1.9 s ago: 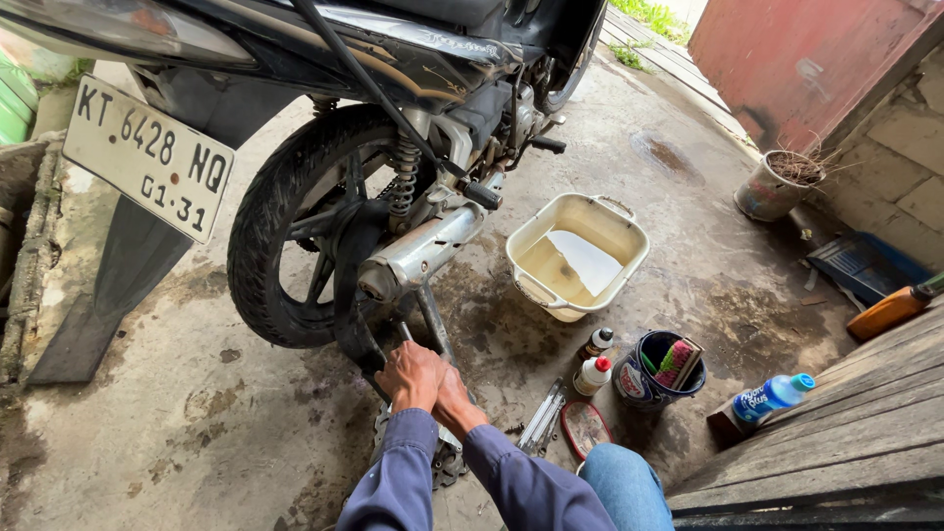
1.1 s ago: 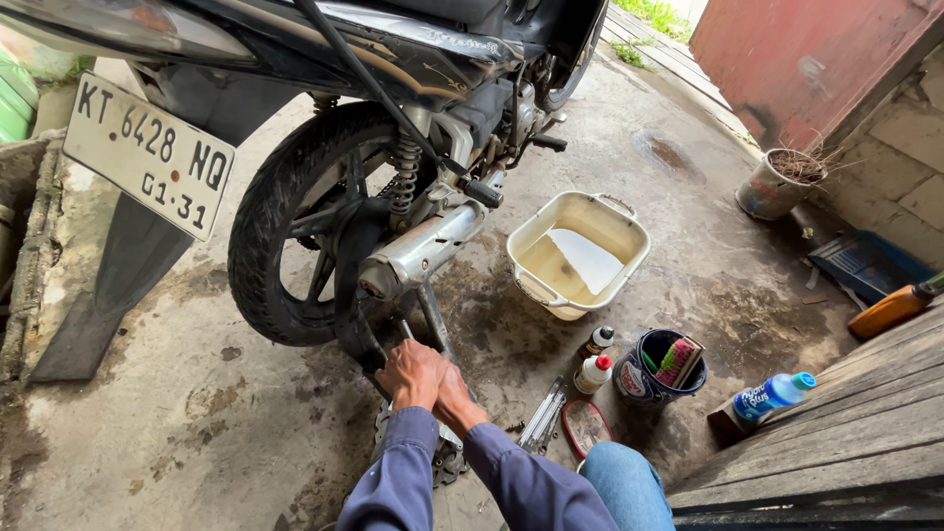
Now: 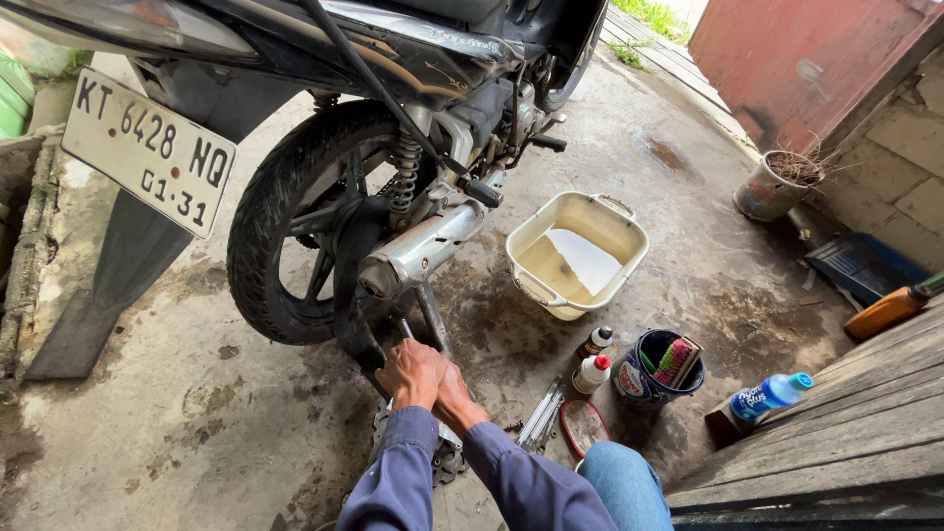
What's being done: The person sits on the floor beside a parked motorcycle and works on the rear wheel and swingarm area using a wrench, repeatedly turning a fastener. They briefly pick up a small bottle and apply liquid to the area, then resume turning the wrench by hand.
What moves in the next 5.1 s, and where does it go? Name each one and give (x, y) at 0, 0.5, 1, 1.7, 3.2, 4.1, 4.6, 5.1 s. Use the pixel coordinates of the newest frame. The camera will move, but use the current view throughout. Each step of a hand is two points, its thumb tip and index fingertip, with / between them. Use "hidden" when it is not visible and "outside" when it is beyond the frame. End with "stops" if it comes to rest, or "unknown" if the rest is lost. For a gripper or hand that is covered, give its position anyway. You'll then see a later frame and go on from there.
white squeeze bottle with red cap: (592, 373) (592, 373) (592, 373) (592, 373) (591, 363) (508, 387) (493, 392) (493, 390)
right hand: (405, 373)/(413, 366) (403, 374)/(414, 367) (411, 369)/(417, 366) (408, 361)/(414, 355) (570, 371)/(611, 358) (525, 409)/(507, 373) (516, 410)/(498, 372) (515, 410)/(497, 367)

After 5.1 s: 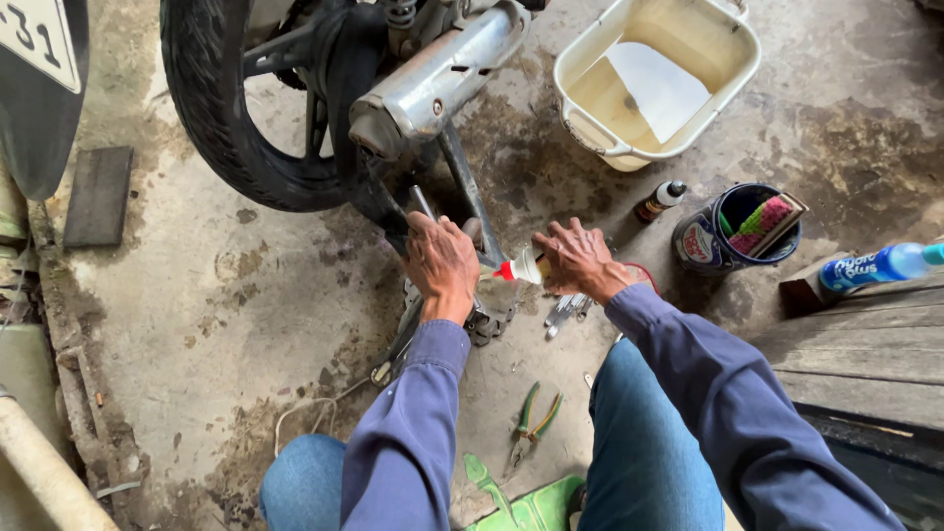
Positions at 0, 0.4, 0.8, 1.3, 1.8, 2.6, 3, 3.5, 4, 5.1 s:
white squeeze bottle with red cap: (529, 267) (531, 265) (529, 270) (595, 247) (659, 236) (654, 257) stops
right hand: (555, 285)/(536, 236) (554, 287)/(539, 241) (551, 292)/(537, 246) (596, 277)/(591, 232) (641, 237)/(669, 220) (447, 207)/(437, 227) (450, 206)/(445, 246) (452, 228)/(448, 266) (448, 212)/(438, 247) (443, 212)/(437, 250)

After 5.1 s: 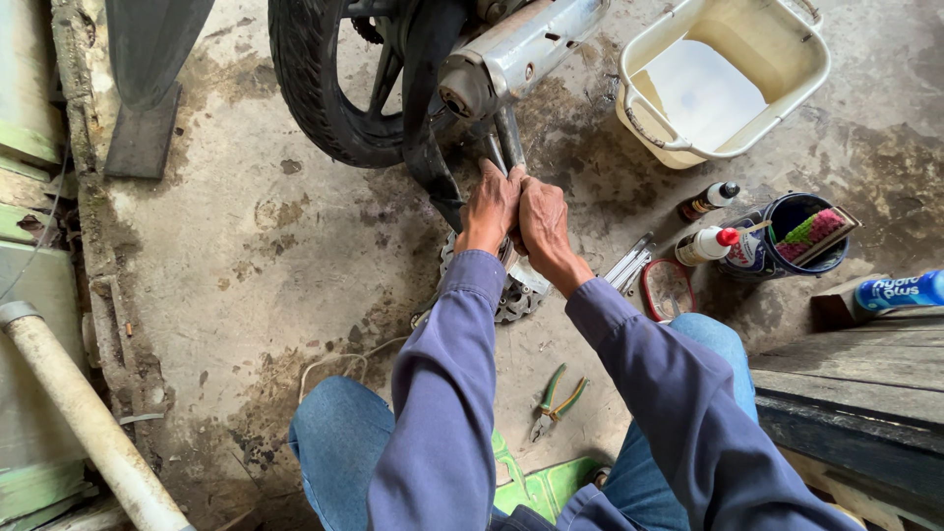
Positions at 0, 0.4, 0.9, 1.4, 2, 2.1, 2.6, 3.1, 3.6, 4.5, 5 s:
white power cord with plug: (330, 355) (330, 355) (330, 355) (330, 355) (330, 355) (330, 355) (330, 355) (330, 355) (330, 355) (341, 403) (326, 421)
metal wrench-like bar handle: (506, 177) (507, 182) (508, 192) (508, 192) (507, 191) (508, 191) (514, 204) (518, 199) (504, 208) hidden hidden
left hand: (521, 164)/(496, 171) (520, 169)/(498, 176) (522, 181)/(500, 188) (521, 181)/(501, 188) (521, 182)/(501, 181) (515, 191)/(500, 178) (269, 413)/(279, 417) (357, 467)/(341, 465) (357, 459)/(327, 456) (378, 460)/(333, 447) (359, 448)/(327, 450)
right hand: (527, 170)/(514, 208) (529, 177)/(513, 213) (532, 187)/(515, 224) (534, 189)/(517, 225) (534, 189)/(515, 222) (532, 188)/(514, 219) (517, 196)/(510, 225) (522, 196)/(517, 226) (505, 200)/(508, 216) (352, 466)/(345, 452) (300, 406)/(302, 401)

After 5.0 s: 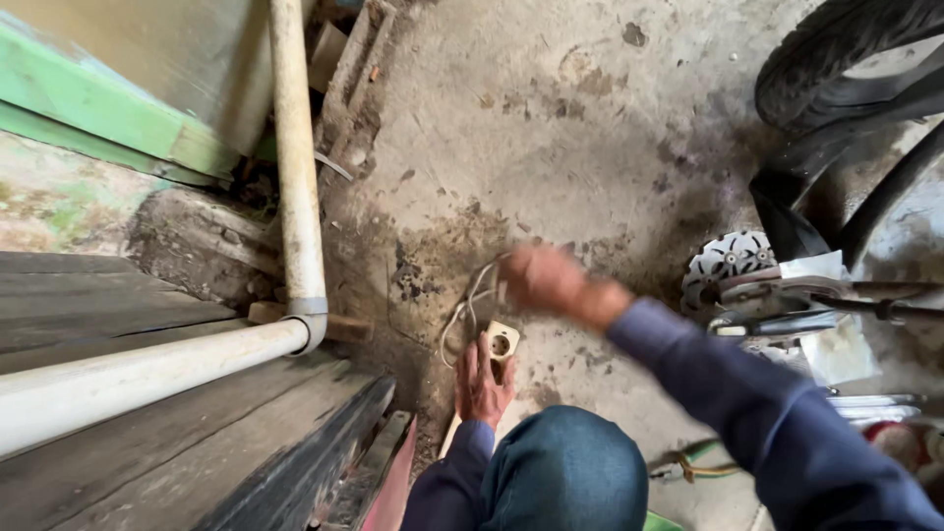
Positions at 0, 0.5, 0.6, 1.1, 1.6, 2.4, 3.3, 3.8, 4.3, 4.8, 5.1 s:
white power cord with plug: (472, 298) (491, 229) stops
left hand: (511, 359)/(482, 335) (513, 360)/(481, 336) (512, 360)/(482, 339) (510, 315)/(489, 329) outside outside outside outside outside (857, 359)/(845, 334) (837, 354)/(817, 343)
right hand: (510, 285)/(513, 280) (763, 228)/(776, 183) (893, 264)/(929, 227) outside outside outside outside outside outside outside outside

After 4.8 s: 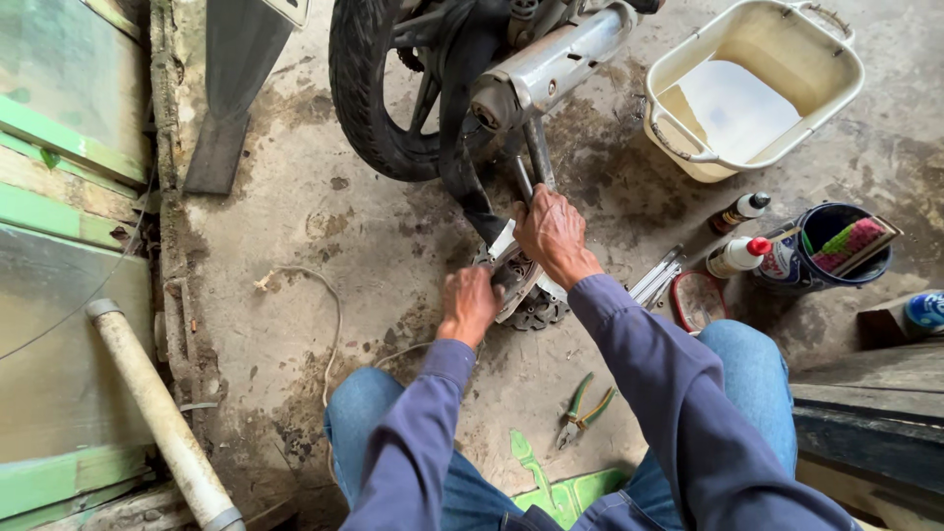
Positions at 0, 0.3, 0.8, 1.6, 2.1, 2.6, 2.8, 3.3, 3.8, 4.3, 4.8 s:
left hand: (503, 283)/(488, 275) (504, 286)/(492, 288) (500, 271)/(490, 276) (516, 236)/(534, 173) stops

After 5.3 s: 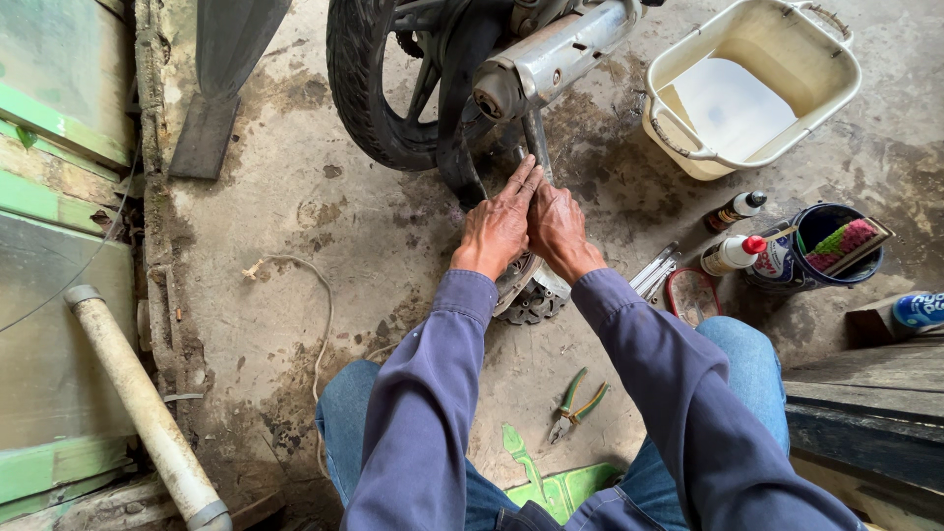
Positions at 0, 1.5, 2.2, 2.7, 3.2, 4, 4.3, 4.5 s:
metal wrench-like bar handle: (529, 187) (529, 188) (529, 187) (529, 189) (529, 189) (537, 203) stops
left hand: (515, 234)/(537, 165) (513, 229)/(538, 164) (511, 230)/(537, 163) (512, 230)/(538, 166) (507, 226)/(535, 166) (545, 261)/(538, 164) (549, 259)/(537, 172) (544, 250)/(528, 198)
right hand: (525, 197)/(536, 201) (526, 194)/(536, 201) (524, 196)/(536, 207) (525, 194)/(537, 207) (520, 198)/(536, 201) (552, 238)/(558, 251) stops

